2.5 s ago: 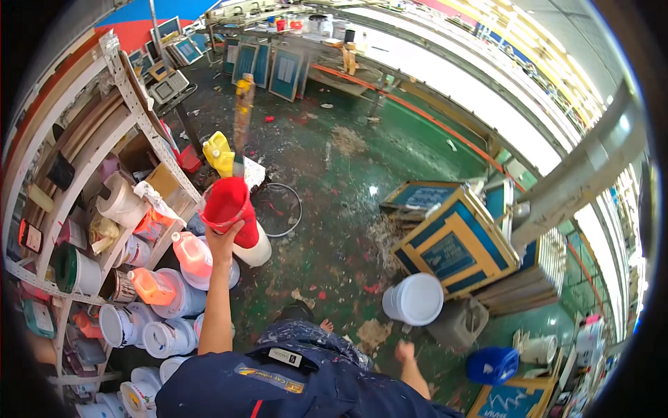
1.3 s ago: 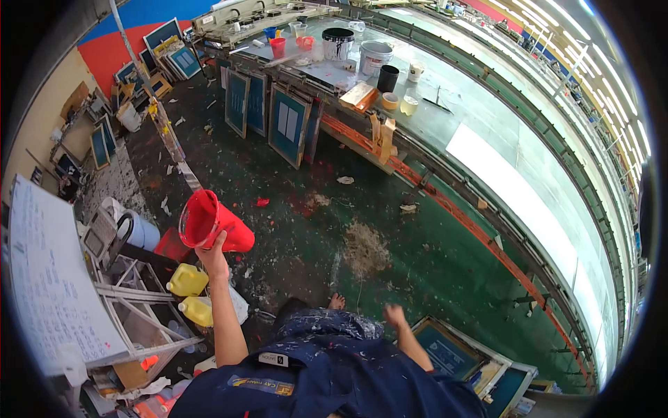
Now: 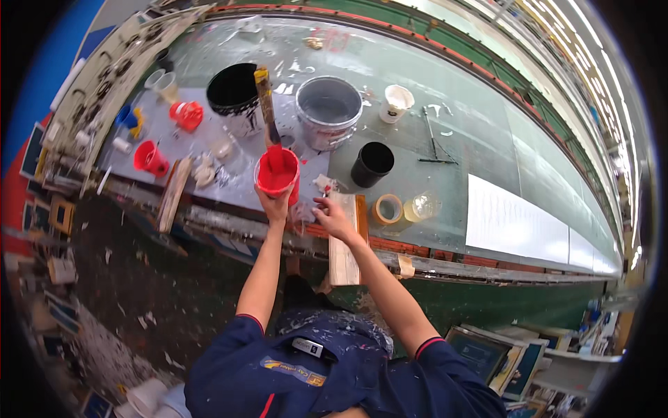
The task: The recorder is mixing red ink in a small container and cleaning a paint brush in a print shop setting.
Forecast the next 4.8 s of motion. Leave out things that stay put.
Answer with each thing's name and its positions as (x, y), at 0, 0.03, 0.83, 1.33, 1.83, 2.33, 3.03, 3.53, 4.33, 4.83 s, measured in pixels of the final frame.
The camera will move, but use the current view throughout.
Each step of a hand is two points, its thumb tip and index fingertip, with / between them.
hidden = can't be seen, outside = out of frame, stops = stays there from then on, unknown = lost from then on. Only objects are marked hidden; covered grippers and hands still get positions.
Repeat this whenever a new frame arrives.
red cup of red ink: (278, 175) (276, 172) (291, 170) (289, 166) stops
long spatula with yellow-taped handle: (269, 123) (267, 120) (303, 116) (299, 118) (299, 118) (299, 118) (299, 118) (299, 118) (299, 118) (307, 118)
small black cup: (373, 164) (373, 164) (373, 164) (375, 165) (363, 151) (308, 147) (295, 145) (307, 143) (319, 145) (319, 145)
left hand: (292, 186)/(264, 175) (291, 184)/(262, 173) (309, 196)/(280, 170) (248, 195)/(260, 184) (268, 219)/(264, 209) (278, 220)/(277, 218) (280, 220)/(279, 220) (279, 221)/(278, 220) (282, 220)/(270, 207) (318, 186)/(271, 164)
right hand: (315, 210)/(315, 203) (307, 205)/(309, 197) (358, 188)/(380, 184) (367, 177)/(392, 168) (364, 176)/(390, 146) (335, 178)/(342, 131) (337, 178)/(337, 128) (340, 177)/(351, 134) (376, 160)/(402, 159) (317, 83)/(307, 89)

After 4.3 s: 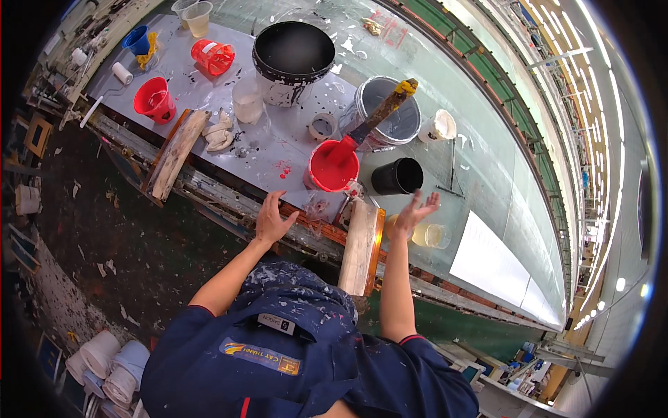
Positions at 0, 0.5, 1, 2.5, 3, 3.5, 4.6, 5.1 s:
long spatula with yellow-taped handle: (371, 122) (379, 128) (386, 145) (372, 157) (379, 146) (387, 136) (386, 131) (388, 139)
left hand: (296, 212)/(285, 193) (351, 192)/(307, 154) (344, 189)/(307, 155) unknown
right hand: (413, 183)/(433, 186) (412, 101)/(392, 97) (436, 119)/(423, 99) (392, 148)/(385, 136) (397, 135)/(384, 129) (400, 128)/(387, 122) (393, 123)/(384, 119) (403, 127)/(392, 122)

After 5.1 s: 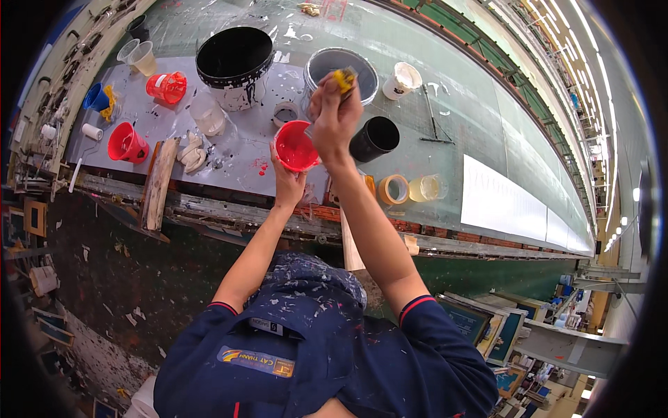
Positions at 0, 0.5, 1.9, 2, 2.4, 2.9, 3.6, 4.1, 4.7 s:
red cup of red ink: (296, 147) (297, 142) (286, 137) (284, 137) (284, 136) (288, 137) (297, 141) (296, 145) (305, 144)
long spatula with yellow-taped handle: (330, 99) (334, 85) (282, 82) (279, 70) (286, 82) (295, 75) (320, 96) (316, 117) (325, 108)
left hand: (311, 166)/(275, 145) (313, 162)/(293, 140) (290, 175)/(280, 156) (289, 177)/(281, 157) (297, 179)/(290, 156) (294, 173)/(281, 150) (310, 159)/(279, 135) (308, 165)/(268, 143) (314, 163)/(275, 141)
right hand: (334, 81)/(325, 81) (329, 72)/(322, 81) (264, 67)/(272, 90) (260, 55)/(273, 81) (267, 63)/(280, 91) (279, 54)/(282, 77) (299, 70)/(304, 96) (314, 72)/(318, 103) (315, 84)/(315, 103)

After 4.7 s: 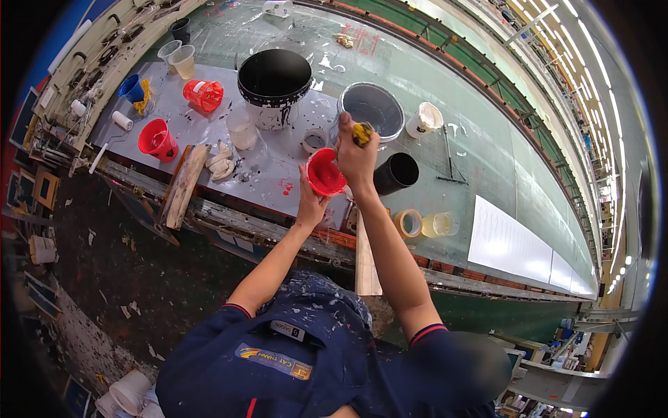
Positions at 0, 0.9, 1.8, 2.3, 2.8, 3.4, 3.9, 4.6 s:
long spatula with yellow-taped handle: (354, 141) (363, 134) (367, 136) (355, 141) (344, 139) (355, 124) (384, 155) (341, 119)
right hand: (347, 118)/(345, 136) (411, 118)/(365, 113) (419, 123)/(373, 117) (408, 120)/(364, 118) (378, 120)/(341, 126) (400, 81)/(362, 96) (432, 125)/(419, 121) (372, 86)/(350, 90)

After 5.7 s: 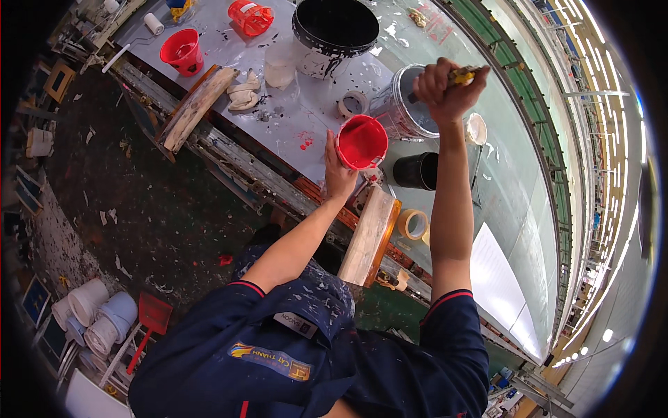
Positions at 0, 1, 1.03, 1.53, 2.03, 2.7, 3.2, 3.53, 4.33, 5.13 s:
red cup of red ink: (361, 143) (362, 142) (362, 142) (361, 141) (355, 140) (333, 137) (333, 136) (337, 139) (343, 139) (346, 138)
long spatula with yellow-taped handle: (417, 96) (409, 134) (414, 133) (436, 135) (395, 119) (273, 152) (268, 144) (275, 137) (297, 138) (317, 162)
small ink-stained white rag: (373, 176) (373, 176) (373, 176) (373, 176) (366, 169) (360, 163) (374, 126) (358, 114) (370, 137) (371, 160)
left hand: (360, 162)/(335, 133) (363, 162)/(335, 132) (362, 162)/(334, 132) (361, 162)/(333, 133) (351, 161)/(344, 125) (338, 173)/(330, 152) (341, 165)/(335, 144) (340, 168)/(338, 147) (343, 165)/(337, 145) (335, 162)/(332, 150)
right hand: (492, 68)/(444, 87) (474, 120)/(436, 105) (477, 117)/(438, 104) (524, 147)/(482, 115) (404, 117)/(401, 100) (365, 170)/(369, 166) (383, 125)/(381, 120) (372, 118)/(363, 115) (379, 137)/(377, 140) (379, 162)/(376, 166)

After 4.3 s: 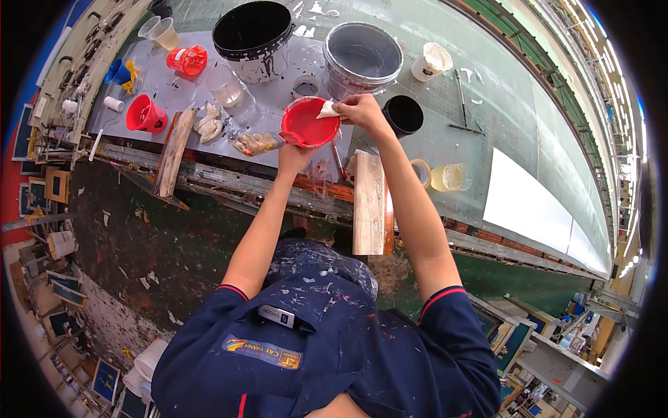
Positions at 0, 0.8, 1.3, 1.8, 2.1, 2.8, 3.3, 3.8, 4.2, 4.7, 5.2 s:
red cup of red ink: (310, 123) (318, 122) (328, 124) (316, 121) (316, 122) (306, 123) (300, 121) (304, 122) (296, 122) stops
long spatula with yellow-taped handle: (268, 141) (303, 155) (315, 155) (301, 148) (306, 149) (329, 96) (329, 77) (327, 87) (323, 103) (342, 101) (342, 102)
small ink-stained white rag: (329, 110) (337, 130) (338, 159) (369, 133) (347, 132) (347, 132) (347, 132) hidden hidden hidden hidden
left hand: (321, 147)/(308, 131) (320, 148)/(313, 138) (324, 151)/(321, 143) (318, 145)/(319, 138) (326, 151)/(299, 129) (334, 145)/(298, 111) (326, 142)/(290, 111) (333, 145)/(297, 109) (327, 145)/(290, 111) (320, 148)/(291, 111) (249, 148)/(266, 140)
right hand: (335, 106)/(337, 110) (345, 128)/(345, 133) (349, 147)/(346, 147) (386, 129)/(379, 126) (360, 131)/(362, 103) (335, 74)/(328, 76) (360, 9)/(345, 37) (395, 59)/(345, 59) (433, 100)/(354, 69) (393, 82)/(353, 82) (390, 87)/(354, 85)

